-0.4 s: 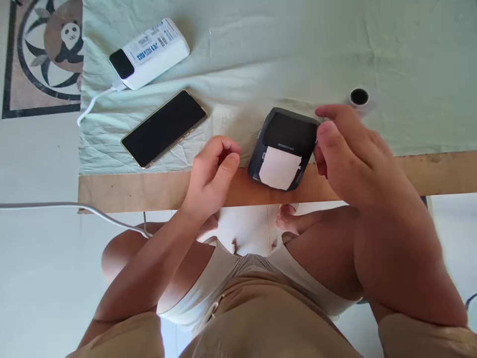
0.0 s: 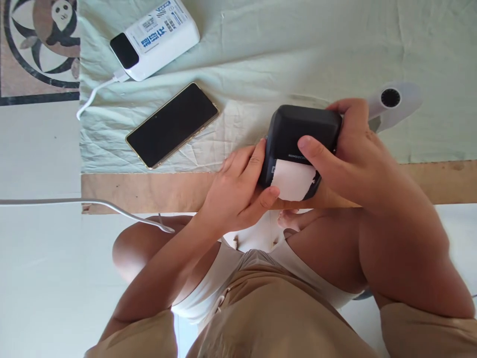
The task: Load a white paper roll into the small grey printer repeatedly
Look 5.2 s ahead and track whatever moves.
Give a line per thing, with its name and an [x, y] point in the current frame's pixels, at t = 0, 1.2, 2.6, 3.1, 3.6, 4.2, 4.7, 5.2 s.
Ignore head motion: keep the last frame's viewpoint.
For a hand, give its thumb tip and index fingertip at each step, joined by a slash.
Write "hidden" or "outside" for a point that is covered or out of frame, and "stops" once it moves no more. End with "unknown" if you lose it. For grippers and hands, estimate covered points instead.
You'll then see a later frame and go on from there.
small grey printer: [300, 151] [245, 149] [252, 137] [234, 128] [235, 129] [235, 131] [234, 130] [240, 137]
white paper roll with narrow core: hidden hidden [289, 130] [313, 120] [301, 127] stops
white paper roll with wide core: [384, 104] [384, 104] [384, 104] [384, 104] [384, 104] [362, 104] [358, 90] [382, 81]
left hand: [276, 196]/[270, 143] [187, 117]/[239, 150] [232, 144]/[243, 144] [202, 124]/[228, 130] [200, 130]/[225, 133] [202, 129]/[228, 131] [206, 128]/[227, 137] unknown
right hand: [295, 142]/[313, 120] [237, 172]/[245, 96] [291, 139]/[286, 112] [287, 133]/[296, 122] [380, 104]/[402, 60] [344, 126]/[377, 70] [350, 85]/[357, 70] [356, 86]/[373, 47]

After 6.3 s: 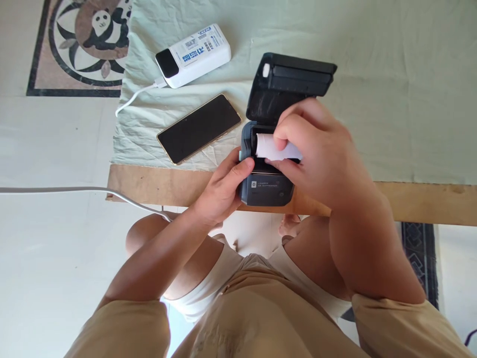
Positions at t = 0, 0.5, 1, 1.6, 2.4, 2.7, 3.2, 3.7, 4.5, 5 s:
small grey printer: [268, 151] [268, 150] [271, 153] [260, 166] [258, 157] [257, 157] [263, 144] [266, 150] [252, 140] [252, 141]
white paper roll with wide core: [277, 147] [266, 156] [272, 170] hidden hidden hidden [261, 157] [276, 174] [376, 126] [376, 126]
left hand: [256, 151]/[259, 158] [247, 153]/[257, 158] [268, 180]/[258, 162] [228, 162]/[253, 149] [216, 133]/[242, 143] [214, 131]/[240, 145] [237, 145]/[251, 141] [244, 157]/[258, 138] [218, 128]/[243, 135] [217, 126]/[243, 136]
right hand: [279, 153]/[281, 154] [269, 158]/[270, 179] [291, 153]/[277, 108] [258, 199]/[270, 118] unknown

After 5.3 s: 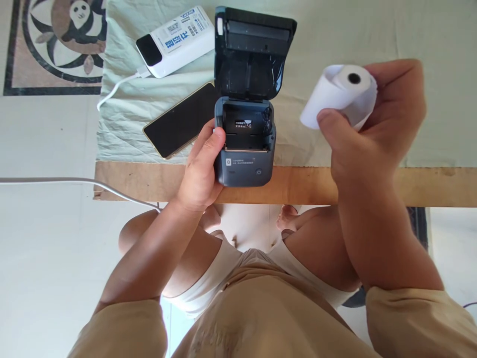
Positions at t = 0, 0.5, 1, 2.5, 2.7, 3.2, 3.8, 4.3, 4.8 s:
small grey printer: [246, 129] [250, 135] [249, 131] [254, 151] [254, 156] [257, 140] [262, 144] [252, 138] [253, 135]
white paper roll with narrow core: [339, 96] [261, 132] [249, 153] hidden hidden [253, 154] [263, 157] [340, 108] [318, 118]
left hand: [217, 116]/[235, 122] [231, 127]/[241, 124] [241, 146]/[236, 125] [226, 129]/[246, 130] [222, 124]/[239, 136] [234, 128]/[245, 128] [242, 150]/[240, 120] [228, 133]/[226, 115] [233, 131]/[229, 115]
right hand: [316, 112]/[337, 88] [267, 133]/[260, 134] [258, 169]/[261, 175] [257, 162]/[253, 112] [256, 183]/[253, 117] [277, 134]/[296, 98] [270, 163]/[262, 146] [310, 124]/[316, 111] [368, 106]/[394, 64]

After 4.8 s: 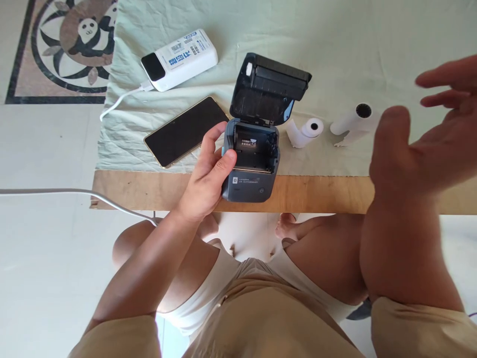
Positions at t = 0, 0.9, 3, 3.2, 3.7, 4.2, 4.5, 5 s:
small grey printer: [251, 147] [256, 150] [253, 161] [254, 162] [253, 161] [250, 159] [250, 160] [251, 149]
white paper roll with wide core: [353, 119] [400, 91] hidden hidden hidden hidden hidden [253, 151]
left hand: [233, 144]/[229, 128] [234, 145]/[236, 129] [233, 167]/[239, 141] [239, 161]/[244, 144] [231, 150]/[247, 140] [219, 134]/[232, 152] [228, 135]/[231, 156] [228, 141]/[237, 145]
right hand: [358, 121]/[378, 85] [373, 107]/[384, 42] [253, 175]/[259, 126] [253, 179]/[255, 131] [254, 175]/[257, 125] [251, 179]/[250, 127] [245, 176]/[252, 123] [276, 112]/[294, 121]

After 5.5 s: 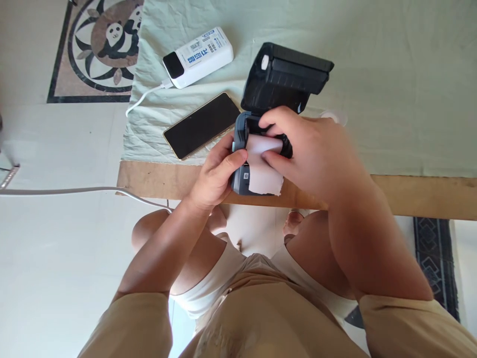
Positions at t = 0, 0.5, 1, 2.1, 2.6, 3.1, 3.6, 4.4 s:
white paper roll with narrow core: [329, 124] [329, 124] [329, 124] [320, 126] [325, 126] [330, 128] [328, 130] [357, 104]
white paper roll with wide core: [265, 149] [421, 76] [383, 110] stops
left hand: [245, 140]/[250, 146] [243, 140]/[252, 136] [243, 137]/[253, 135] [244, 139]/[253, 136] [242, 138]/[255, 135] [244, 140]/[254, 136] [241, 140]/[251, 138] [244, 141]/[250, 142]
right hand: [268, 154]/[261, 133] [403, 97]/[390, 87] [363, 131]/[385, 99] [319, 116]/[321, 112] [322, 112]/[322, 110] [329, 102]/[323, 110] [317, 126]/[325, 117] [334, 117]/[345, 82]

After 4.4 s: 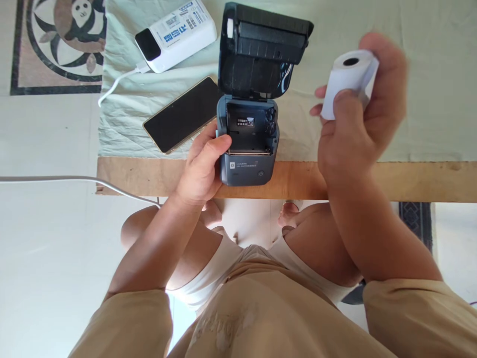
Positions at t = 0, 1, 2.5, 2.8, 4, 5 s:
small grey printer: [248, 127] [247, 128] [249, 142] [249, 139] [253, 138] [254, 136]
white paper roll with narrow core: [347, 86] [245, 156] hidden hidden [281, 146] [313, 118]
left hand: [229, 131]/[237, 133] [245, 148]/[240, 134] [230, 130]/[243, 124] [212, 107]/[233, 130] [224, 127]/[241, 115] [226, 128]/[241, 119]
right hand: [324, 102]/[336, 62] [251, 174]/[252, 176] [256, 156]/[260, 104] [260, 154]/[264, 101] [287, 153]/[280, 116] [384, 90]/[412, 52]

